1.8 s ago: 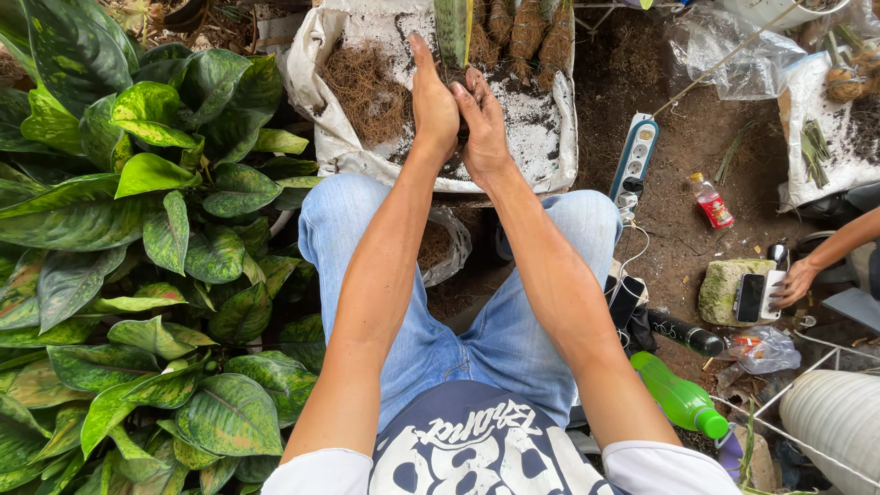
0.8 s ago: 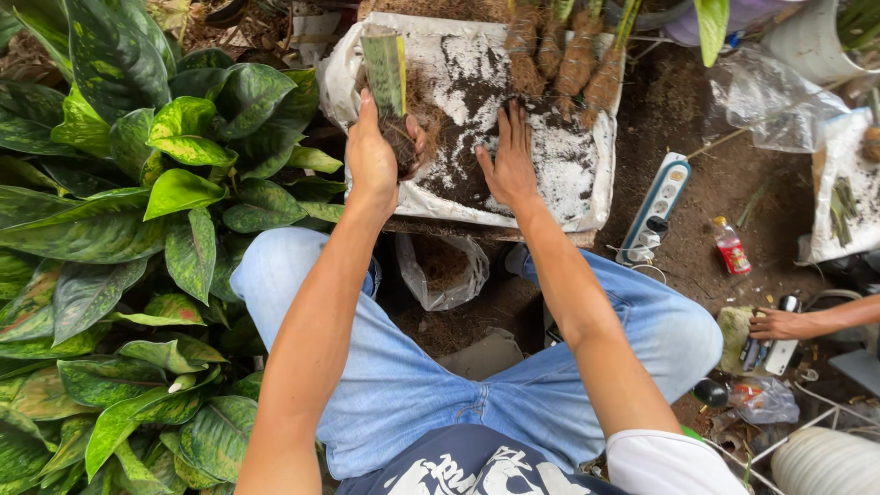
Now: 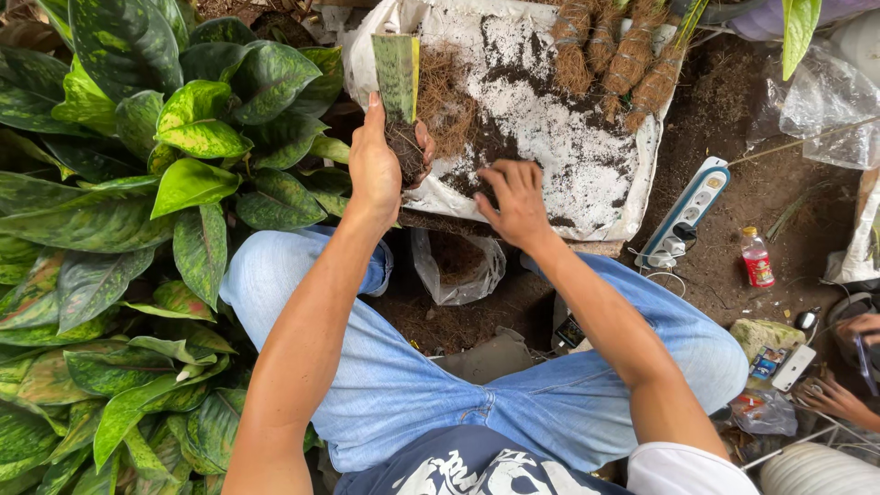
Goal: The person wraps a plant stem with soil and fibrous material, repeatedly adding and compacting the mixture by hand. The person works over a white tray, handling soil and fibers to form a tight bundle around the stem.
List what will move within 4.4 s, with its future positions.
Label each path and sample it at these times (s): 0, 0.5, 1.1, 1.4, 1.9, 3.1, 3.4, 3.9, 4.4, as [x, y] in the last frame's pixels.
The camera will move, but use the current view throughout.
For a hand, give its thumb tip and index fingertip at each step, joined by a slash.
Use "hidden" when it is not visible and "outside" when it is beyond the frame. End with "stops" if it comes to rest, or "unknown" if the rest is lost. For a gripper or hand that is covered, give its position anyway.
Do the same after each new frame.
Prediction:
snake plant cutting with soil ball: [400, 117] [416, 107] [424, 98] [430, 97] [431, 97] [431, 102] [424, 104] [433, 97] [404, 133]
pile of loose dark soil: [491, 148] [503, 187] [503, 187] [503, 187] [503, 187] [503, 187] [540, 181] [546, 189] [547, 177]
left hand: [369, 93]/[416, 137] [386, 80]/[433, 124] [397, 73]/[441, 115] [403, 73]/[446, 115] [402, 73]/[446, 107] [404, 80]/[445, 113] [396, 77]/[439, 117] [406, 70]/[449, 111] [380, 113]/[420, 151]
right hand: [477, 194]/[485, 171] [475, 211]/[467, 191] [481, 206]/[485, 189] [454, 206]/[463, 184] [430, 200]/[450, 166] [430, 159]/[460, 112] [457, 129]/[494, 94] [463, 201]/[491, 161] [550, 171]/[562, 148]

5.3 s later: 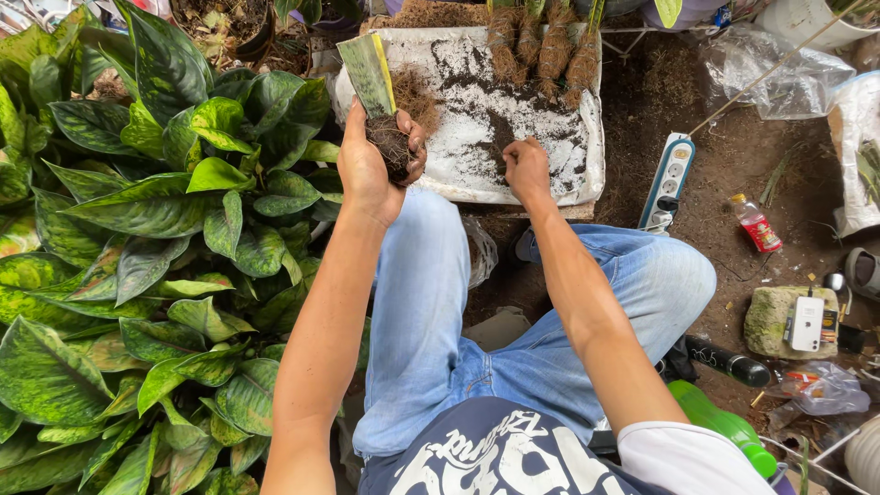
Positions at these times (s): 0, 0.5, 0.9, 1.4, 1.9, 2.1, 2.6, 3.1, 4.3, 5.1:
snake plant cutting with soil ball: [380, 113] [381, 88] [376, 107] [414, 128] [432, 134] [448, 136] [459, 138] [471, 135] [454, 118] [461, 119]
pile of loose dark soil: [499, 140] [512, 154] [512, 154] [507, 152] [500, 158] [502, 167] [504, 168] hidden hidden [525, 149]
left hand: [351, 98]/[398, 129] [350, 72]/[399, 104] [349, 90]/[394, 118] [391, 114]/[429, 142] [412, 119]/[445, 147] [423, 116]/[461, 146] [436, 120]/[477, 144] [449, 120]/[478, 123] [422, 102]/[470, 119] [424, 100]/[474, 118]
right hand: [504, 150]/[504, 144] [542, 143]/[543, 141] [506, 106]/[507, 87] [483, 173]/[527, 124] [488, 173]/[492, 141] [504, 195]/[501, 161] [510, 147]/[504, 139] [483, 136]/[471, 119] [479, 137]/[476, 121] [478, 144]/[472, 126]

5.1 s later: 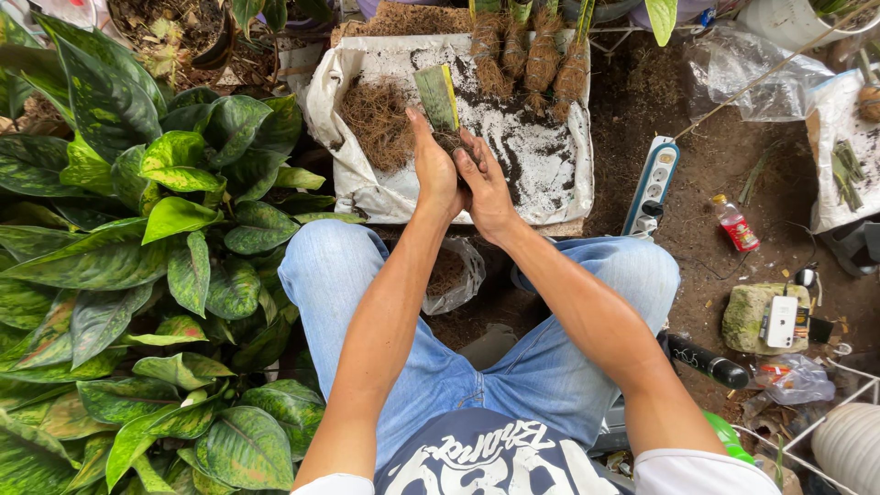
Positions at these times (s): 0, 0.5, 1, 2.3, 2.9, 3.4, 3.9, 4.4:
snake plant cutting with soil ball: [444, 131] [449, 129] [456, 129] [470, 132] [458, 126] [458, 127] [457, 129] [435, 125]
left hand: [405, 112]/[458, 130] [410, 116]/[461, 134] [419, 121]/[473, 145] [445, 119]/[482, 149] [455, 130]/[469, 140] [453, 123]/[475, 144] [440, 109]/[480, 139] [391, 104]/[450, 137]
right hand: [463, 157]/[456, 135] [463, 150]/[455, 132] [469, 147]/[460, 135] [474, 146]/[450, 139] [490, 137]/[455, 134] [477, 135]/[458, 128] [478, 137]/[467, 135] [463, 153]/[450, 129]

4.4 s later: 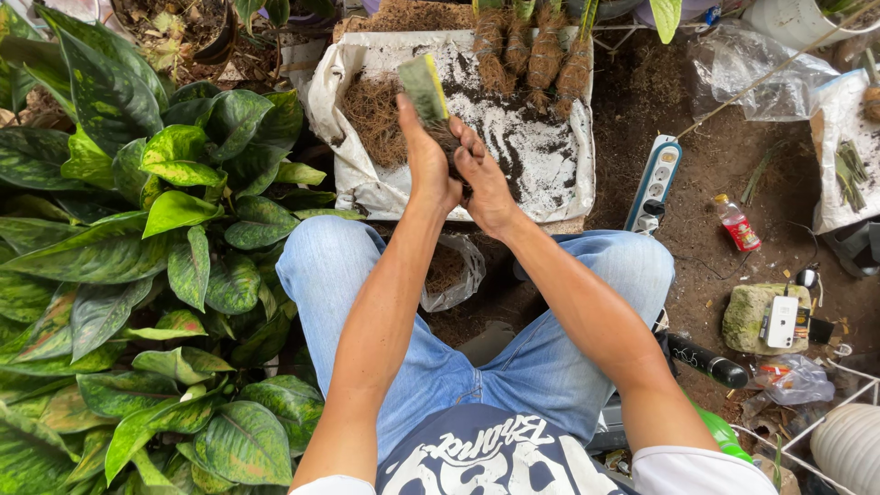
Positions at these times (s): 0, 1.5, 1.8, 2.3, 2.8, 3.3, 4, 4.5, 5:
snake plant cutting with soil ball: [437, 121] [446, 120] [448, 123] [448, 123] [451, 123] [455, 126] [472, 128] [458, 126] [460, 122]
left hand: [393, 100]/[452, 134] [404, 105]/[467, 136] [409, 108]/[467, 138] [406, 114]/[470, 144] [419, 114]/[464, 131] [425, 111]/[476, 141] [448, 118]/[492, 153] [422, 119]/[469, 131] [439, 114]/[477, 135]
right hand: [465, 150]/[451, 126] [463, 146]/[457, 123] [462, 146]/[456, 126] [454, 145]/[451, 127] [455, 140]/[453, 117] [467, 141]/[453, 130] [473, 137]/[457, 133] [459, 139]/[454, 128] [477, 133]/[461, 124]

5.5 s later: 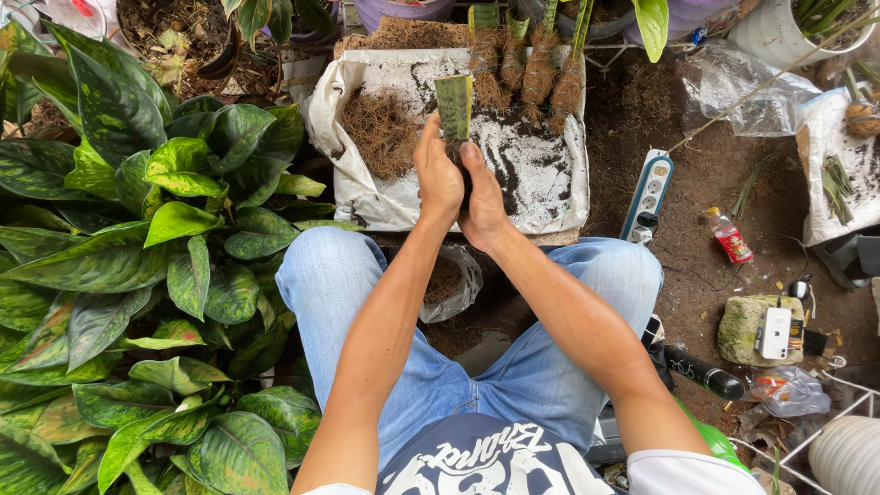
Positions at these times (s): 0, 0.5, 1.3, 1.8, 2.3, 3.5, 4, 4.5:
snake plant cutting with soil ball: [455, 138] [463, 138] [429, 129] [424, 117] [406, 123] [435, 133] [412, 146] [436, 138]
pile of loose dark soil: [509, 182] [509, 182] [509, 182] [487, 184] [467, 187] [486, 182] [474, 182] [482, 207]
left hand: [439, 139]/[455, 113] [422, 126]/[479, 151] [393, 114]/[448, 144] [431, 102]/[442, 127] [424, 103]/[429, 132] [442, 117]/[452, 138] [420, 125]/[433, 132] [414, 125]/[452, 125]
right hand: [471, 148]/[452, 140] [464, 155]/[459, 144] [446, 162]/[447, 136] [444, 164]/[445, 146] [473, 174]/[486, 150] [492, 211]/[470, 183] [478, 157]/[478, 148] [457, 154]/[448, 142]

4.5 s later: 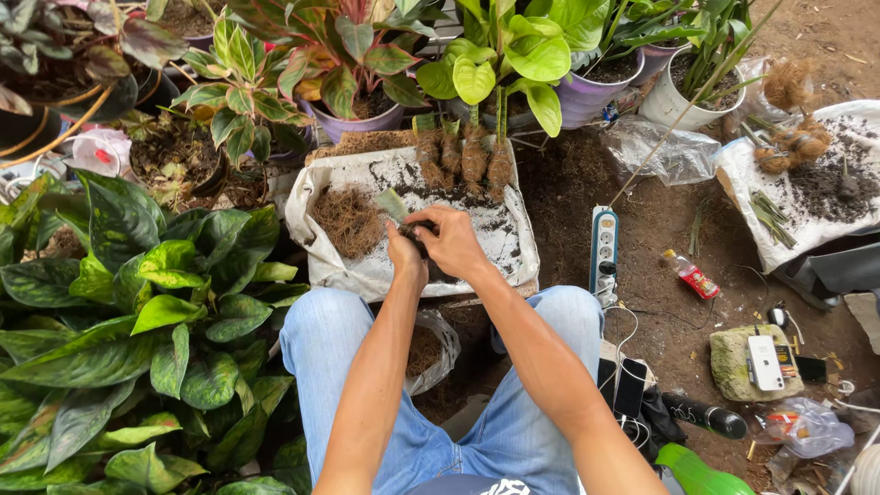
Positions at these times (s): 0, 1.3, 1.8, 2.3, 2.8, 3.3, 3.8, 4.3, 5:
snake plant cutting with soil ball: [403, 221] [409, 215] [404, 215] [402, 212] [401, 213] [409, 209] [409, 207] [428, 201] [455, 197]
left hand: [382, 213]/[416, 209] [388, 207]/[418, 203] [384, 210]/[415, 201] [383, 211]/[421, 201] [381, 210]/[419, 202] [384, 206]/[417, 200] [381, 201]/[419, 198] [402, 194]/[443, 200] [404, 169]/[398, 142]
right hand: [418, 231]/[409, 222] [412, 233]/[413, 223] [413, 231]/[407, 222] [415, 236]/[411, 228] [417, 235]/[412, 228] [423, 223]/[424, 213] [416, 207]/[429, 185] [429, 206]/[453, 170] [431, 195]/[414, 193]

